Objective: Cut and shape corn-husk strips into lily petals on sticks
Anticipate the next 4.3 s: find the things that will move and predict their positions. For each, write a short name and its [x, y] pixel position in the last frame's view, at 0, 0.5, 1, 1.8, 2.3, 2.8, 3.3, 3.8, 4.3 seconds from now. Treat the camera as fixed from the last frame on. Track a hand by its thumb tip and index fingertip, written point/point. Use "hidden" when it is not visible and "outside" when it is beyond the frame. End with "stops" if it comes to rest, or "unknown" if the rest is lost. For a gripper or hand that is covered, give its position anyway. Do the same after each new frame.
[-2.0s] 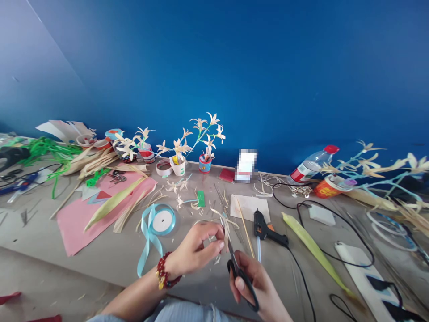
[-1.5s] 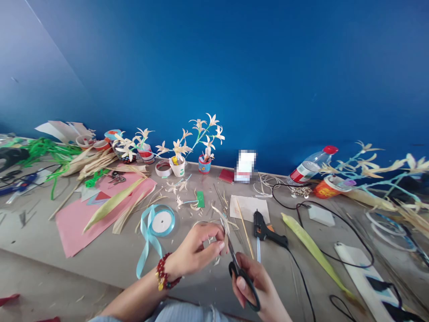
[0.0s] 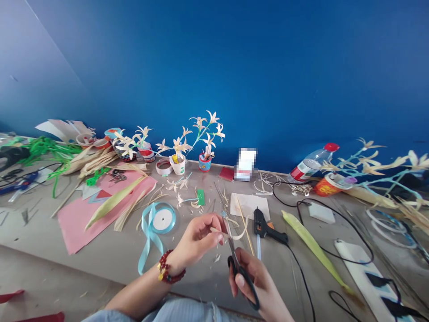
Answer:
black-handled scissors: [236, 263] [236, 263] [236, 262] [237, 266] [239, 267] [243, 261] [230, 257] [236, 253] [238, 264]
long pale corn-husk strip: [237, 237] hidden hidden hidden hidden [232, 250] stops
left hand: [225, 234]/[217, 240] [223, 234]/[216, 238] [222, 230]/[217, 232] [223, 229]/[218, 232] [223, 231]/[217, 233] [222, 227]/[216, 230] [216, 225]/[215, 234] [218, 226]/[215, 233] [227, 236]/[222, 240]
right hand: [239, 276]/[236, 276] [236, 277]/[239, 277] [234, 275]/[240, 277] [237, 277]/[242, 280] [235, 277]/[243, 281] [232, 267]/[244, 271] [230, 260]/[239, 264] [231, 254]/[237, 248] [244, 280]/[234, 264]

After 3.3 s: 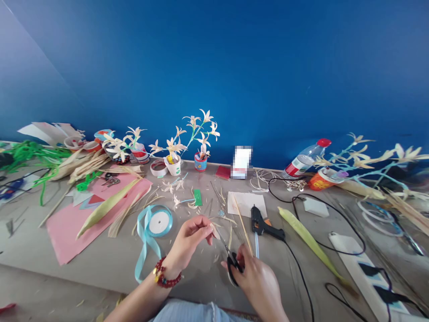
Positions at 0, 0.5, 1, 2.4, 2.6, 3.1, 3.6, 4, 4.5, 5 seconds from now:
black-handled scissors: [229, 257] [235, 252] [238, 263] [239, 266] [237, 257] [228, 260] stops
small corn-husk petal: [214, 232] [217, 234] [221, 235] [222, 237] [220, 240] [220, 241] [224, 243] [227, 241] [231, 243] [232, 240]
left hand: [213, 226]/[213, 235] [215, 227]/[212, 234] [225, 237]/[220, 241] [225, 236]/[219, 242] [220, 235]/[215, 240] [219, 234]/[216, 241] [216, 245]/[225, 231] [220, 240]/[224, 245] [213, 237]/[215, 245] [227, 238]/[227, 249]
right hand: [229, 260]/[238, 263] [230, 253]/[235, 247] [243, 281]/[233, 264] [235, 274]/[239, 270] [229, 259]/[238, 260] [234, 265]/[232, 262] [230, 244]/[232, 257] [232, 247]/[230, 242] [241, 247]/[238, 251] [237, 244]/[235, 250]

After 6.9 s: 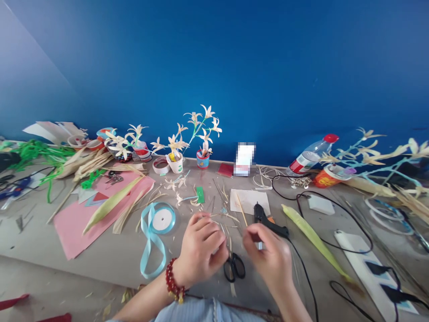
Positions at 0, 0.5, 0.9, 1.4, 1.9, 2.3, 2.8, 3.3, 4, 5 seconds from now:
small corn-husk petal: [225, 237] [226, 236] [224, 237] [228, 239] [227, 239] [228, 241] [228, 246] [228, 249] [229, 253] [228, 246]
left hand: [220, 238]/[223, 247] [222, 238]/[223, 248] [219, 238]/[223, 246] [220, 239]/[222, 249] [218, 237]/[219, 248] [217, 237]/[227, 233] [226, 242]/[223, 250] [226, 247]/[224, 249] [231, 252]/[225, 254] [221, 239]/[222, 246]
right hand: [249, 233]/[247, 240] [234, 238]/[231, 247] [250, 232]/[246, 236] [237, 237]/[237, 248] [238, 237]/[233, 242] [242, 240]/[233, 250] [232, 249]/[233, 260] [231, 247]/[235, 262] [233, 251]/[238, 266] [238, 244]/[238, 257]

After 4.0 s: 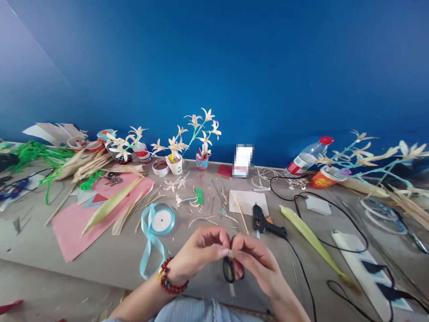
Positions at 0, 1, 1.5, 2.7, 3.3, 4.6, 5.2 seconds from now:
small corn-husk petal: [229, 252] [228, 245] [230, 247] [230, 244] [224, 241] [227, 247] [227, 244]
left hand: [230, 250]/[224, 253] [220, 239]/[222, 245] [227, 243]/[221, 247] [225, 243]/[221, 245] [220, 243]/[222, 244] [222, 240]/[219, 247] [220, 239]/[217, 245]
right hand: [232, 250]/[237, 264] [237, 242]/[237, 256] [233, 249]/[231, 252] [227, 247]/[233, 253] [226, 239]/[232, 251] [248, 241]/[252, 252] [240, 237]/[238, 248]

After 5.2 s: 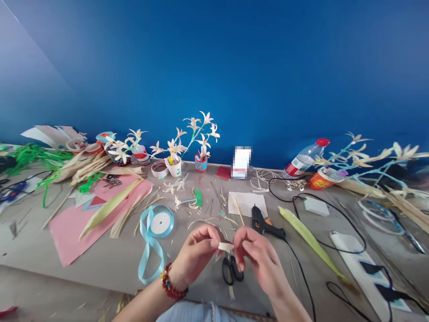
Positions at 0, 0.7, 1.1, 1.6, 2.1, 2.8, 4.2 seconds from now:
long pale corn-husk strip: [231, 289] [231, 289] [231, 289] [231, 289] [231, 289] [231, 289] [237, 232]
small corn-husk petal: [226, 247] [229, 256] [219, 258] [195, 208] [196, 210] hidden hidden
left hand: [218, 241]/[216, 248] [223, 251]/[221, 253] [217, 257]/[215, 260] [193, 211]/[195, 214] [194, 214]/[196, 214] [201, 220]/[206, 221] [231, 247]/[229, 251]
right hand: [238, 240]/[237, 250] [238, 246]/[240, 259] [221, 252]/[225, 267] [240, 254]/[238, 262] [243, 256]/[240, 259] [222, 256]/[219, 256] [236, 236]/[239, 245]

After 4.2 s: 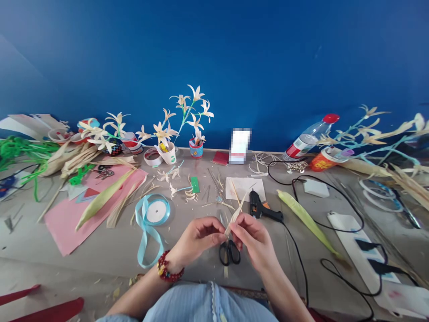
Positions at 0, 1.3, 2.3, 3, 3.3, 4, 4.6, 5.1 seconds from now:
black-handled scissors: [228, 243] [227, 244] [228, 243] [226, 239] [226, 238] [236, 237] [251, 223] [255, 216]
long pale corn-husk strip: [234, 217] [212, 212] [217, 213] [221, 219] [221, 220] [229, 255] stops
small corn-husk petal: hidden hidden hidden hidden hidden [220, 221] [227, 229] [230, 228]
left hand: [226, 235]/[224, 238] [211, 220]/[201, 225] [214, 210]/[210, 207] [218, 212]/[215, 211] [219, 213]/[215, 212] [222, 217]/[219, 216] [221, 225]/[226, 218] [226, 234]/[223, 240]
right hand: [232, 223]/[235, 231] [229, 254]/[234, 255] [229, 260]/[224, 254] [224, 252]/[222, 250] [222, 249]/[223, 249] [230, 246]/[233, 251] [229, 234]/[236, 227] [243, 225]/[243, 225]

